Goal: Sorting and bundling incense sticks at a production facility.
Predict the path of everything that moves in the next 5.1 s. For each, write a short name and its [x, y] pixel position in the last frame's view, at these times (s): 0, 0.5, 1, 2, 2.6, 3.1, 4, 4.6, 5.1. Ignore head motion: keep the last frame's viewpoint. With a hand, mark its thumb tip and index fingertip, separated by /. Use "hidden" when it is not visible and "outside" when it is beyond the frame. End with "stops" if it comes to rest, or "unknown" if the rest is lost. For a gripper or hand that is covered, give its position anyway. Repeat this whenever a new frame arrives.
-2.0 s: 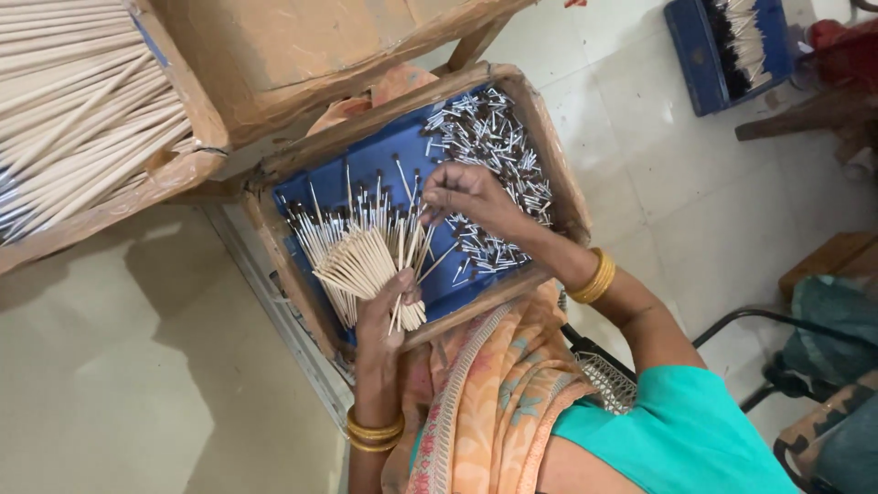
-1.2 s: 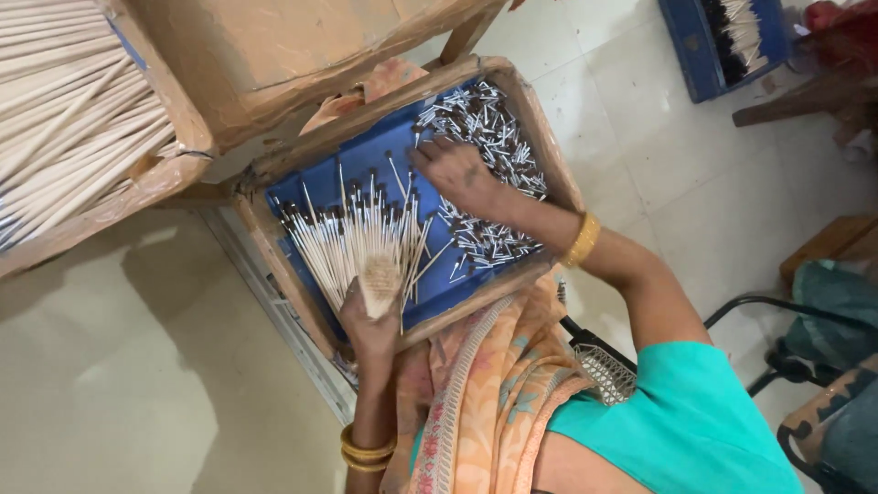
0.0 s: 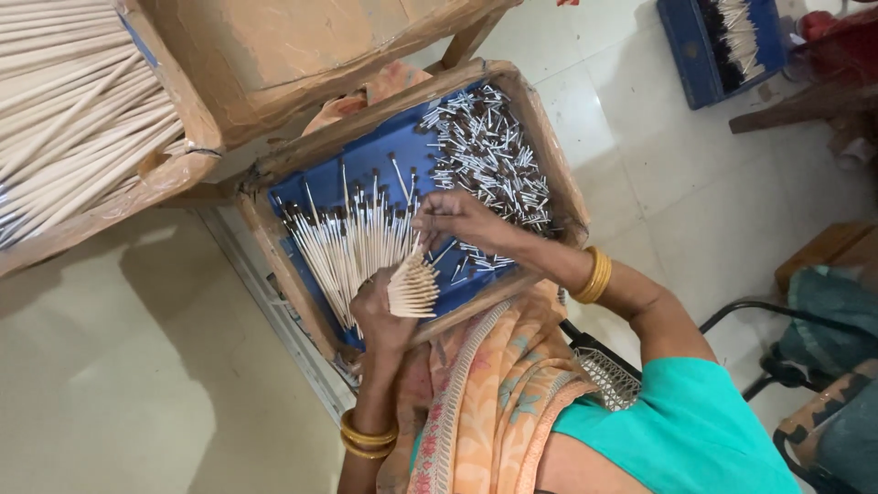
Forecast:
bundle of bare wooden sticks: [410, 288] [348, 283] [365, 276] [358, 288] [365, 276] [404, 288] [361, 277] [369, 274] [384, 285]
left hand: [416, 280]/[403, 269] [380, 284]/[369, 275] [401, 276]/[399, 267] [389, 289]/[377, 277] [399, 275]/[398, 264] [412, 280]/[401, 265] [396, 276]/[395, 267] [410, 268]/[399, 260] [393, 281]/[378, 269]
right hand: [419, 218]/[419, 224] [433, 148]/[426, 131] [425, 204]/[422, 209] [440, 139]/[426, 124] [425, 195]/[421, 197] [423, 213]/[430, 214] [420, 198]/[418, 202] [419, 210]/[419, 214] [422, 176]/[423, 173]

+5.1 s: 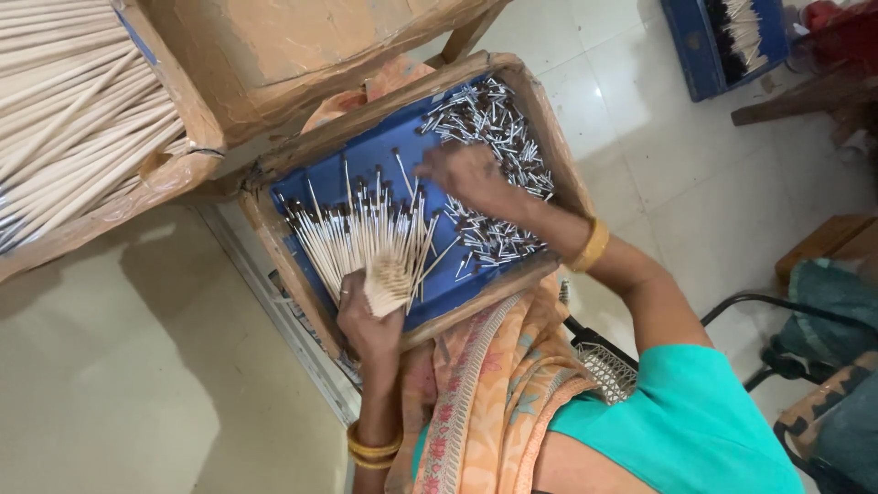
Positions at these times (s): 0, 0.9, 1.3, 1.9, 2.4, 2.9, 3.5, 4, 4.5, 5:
bundle of bare wooden sticks: [387, 285] [366, 273] [410, 287] [356, 274] [367, 274] [367, 287] [355, 278] [364, 272] [404, 280] [349, 288]
left hand: [396, 281]/[381, 269] [402, 275]/[402, 263] [413, 289]/[403, 272] [393, 275]/[383, 260] [407, 276]/[402, 264] [391, 293]/[379, 282] [387, 274]/[371, 261] [397, 270]/[397, 260] [415, 277]/[403, 264] [382, 287]/[372, 278]
right hand: [424, 175]/[425, 171] [430, 201]/[427, 204] [423, 211]/[419, 209] [423, 167]/[423, 162] [423, 212]/[425, 213] [433, 155]/[419, 136] [429, 168]/[428, 156] [421, 182]/[421, 183] [422, 208]/[429, 211] [408, 156]/[404, 149]

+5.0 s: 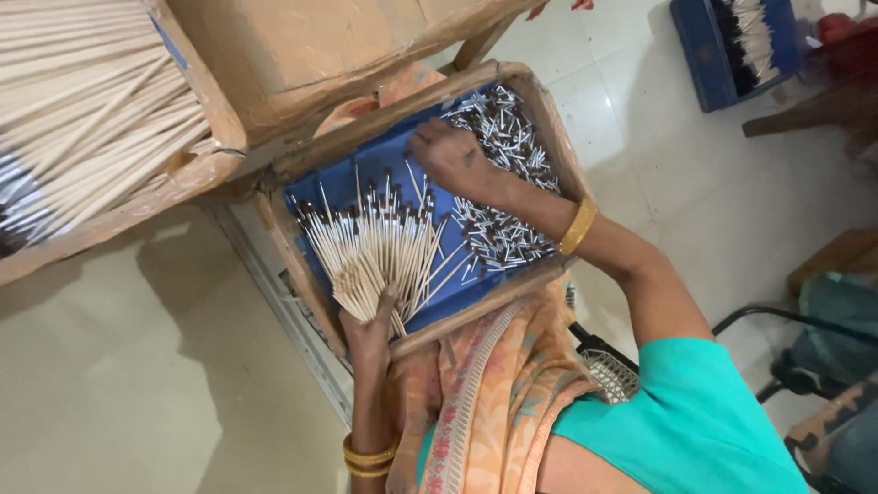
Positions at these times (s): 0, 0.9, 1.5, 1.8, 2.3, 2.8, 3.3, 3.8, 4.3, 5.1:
bundle of bare wooden sticks: [361, 288] [381, 285] [365, 291] [365, 277] [378, 277] [367, 293] [375, 276] [382, 281] [356, 298] [385, 282]
left hand: [393, 288]/[383, 279] [417, 291]/[418, 282] [398, 287]/[389, 282] [398, 279]/[389, 263] [420, 277]/[414, 267] [396, 295]/[390, 294] [408, 279]/[411, 270] [421, 281]/[416, 270] [387, 291]/[383, 287] [420, 282]/[415, 269]
right hand: [422, 160]/[418, 153] [435, 228]/[440, 230] [444, 144]/[439, 127] [434, 165]/[437, 162] [435, 216]/[437, 220] [446, 149]/[443, 138] [433, 194]/[432, 198] [432, 225]/[433, 229] [442, 153]/[436, 140] [433, 225]/[433, 230]

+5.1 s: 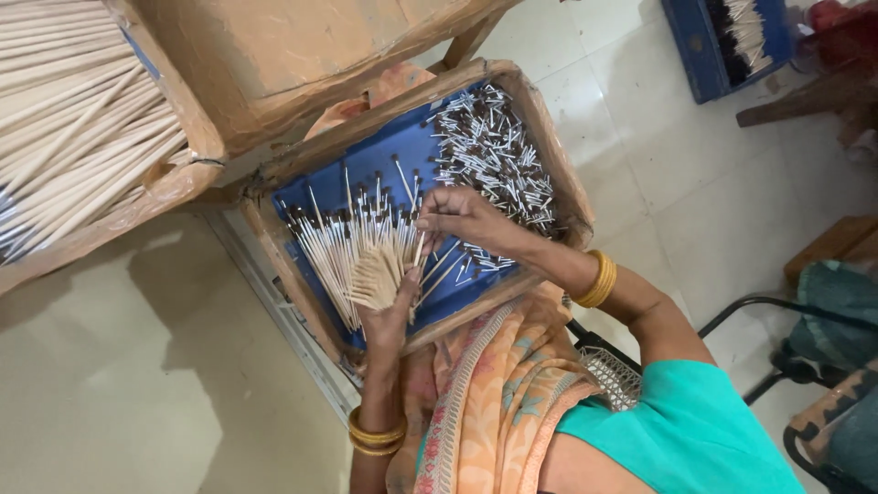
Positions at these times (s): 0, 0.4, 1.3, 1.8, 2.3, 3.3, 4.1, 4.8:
bundle of bare wooden sticks: [377, 280] [356, 288] [376, 270] hidden hidden [358, 274] [332, 286] [342, 275]
pile of dark-tipped wooden brushes: [350, 243] [350, 243] [350, 243] [350, 243] [350, 243] [350, 243] [314, 232] [305, 235]
dark-tipped wooden brush: hidden hidden hidden hidden hidden hidden [375, 162] [385, 195]
left hand: [412, 279]/[407, 266] [385, 288]/[378, 282] [413, 270]/[408, 264] unknown
right hand: [423, 221]/[424, 226] [436, 141]/[431, 121] [429, 210]/[428, 215] [443, 170]/[446, 161] [453, 169]/[451, 151] [413, 203]/[415, 206] [375, 262]/[337, 233] [399, 152]/[378, 141]

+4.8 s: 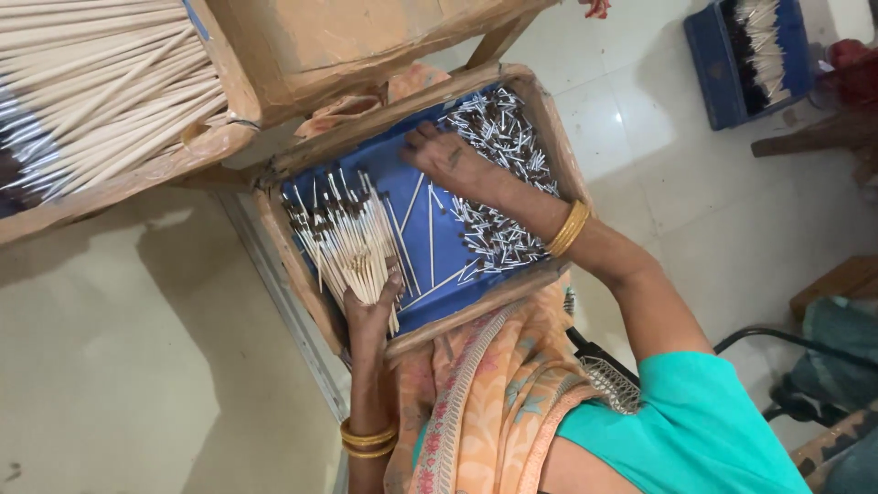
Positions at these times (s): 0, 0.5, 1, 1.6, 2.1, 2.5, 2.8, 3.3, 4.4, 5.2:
bundle of bare wooden sticks: [365, 277] [383, 275] [403, 257] [367, 276] [377, 273] [420, 291] [374, 289] [373, 279] [366, 277] [391, 280]
dark-tipped wooden brush: hidden hidden hidden hidden [412, 263] [428, 252] [420, 253] stops
dark-tipped wooden brush: hidden hidden hidden hidden hidden hidden hidden [407, 272] [405, 240] [405, 240]
left hand: [398, 275]/[393, 262] [413, 281]/[409, 266] [418, 267]/[407, 248] [394, 266]/[386, 256] [405, 269]/[408, 259] [424, 288]/[413, 272] [402, 283]/[392, 275] [403, 276]/[403, 263] [398, 275]/[392, 265] [420, 272]/[416, 268]
right hand: [429, 163]/[410, 152] [399, 202]/[384, 200] [450, 196]/[431, 172] [429, 179]/[418, 166] [430, 194]/[428, 198] [434, 227]/[434, 234] [447, 182]/[434, 165] [425, 201]/[424, 204] [425, 193]/[428, 187] [433, 217]/[433, 224]

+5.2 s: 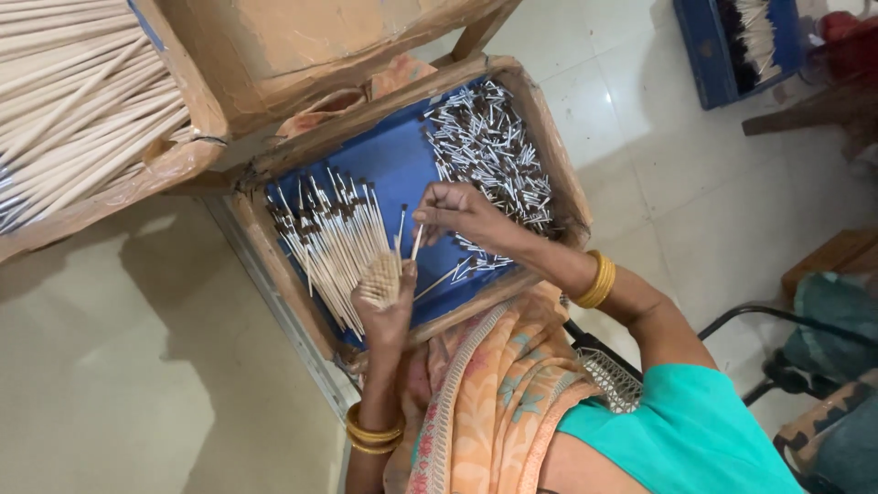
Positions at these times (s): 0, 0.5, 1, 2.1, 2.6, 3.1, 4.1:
bundle of bare wooden sticks: [380, 280] [356, 280] [355, 273] [348, 286] [356, 279] [369, 274] [375, 286]
left hand: [410, 270]/[406, 266] [386, 278]/[380, 271] [386, 271]/[385, 262] [378, 286]/[371, 281] [391, 275]/[381, 262] [400, 270]/[403, 255] [390, 285]/[382, 269]
right hand: [420, 214]/[421, 221] [428, 135]/[421, 122] [409, 175]/[410, 176] [430, 167]/[418, 154] [410, 188]/[414, 176] [427, 193]/[420, 200] [429, 181]/[430, 175]

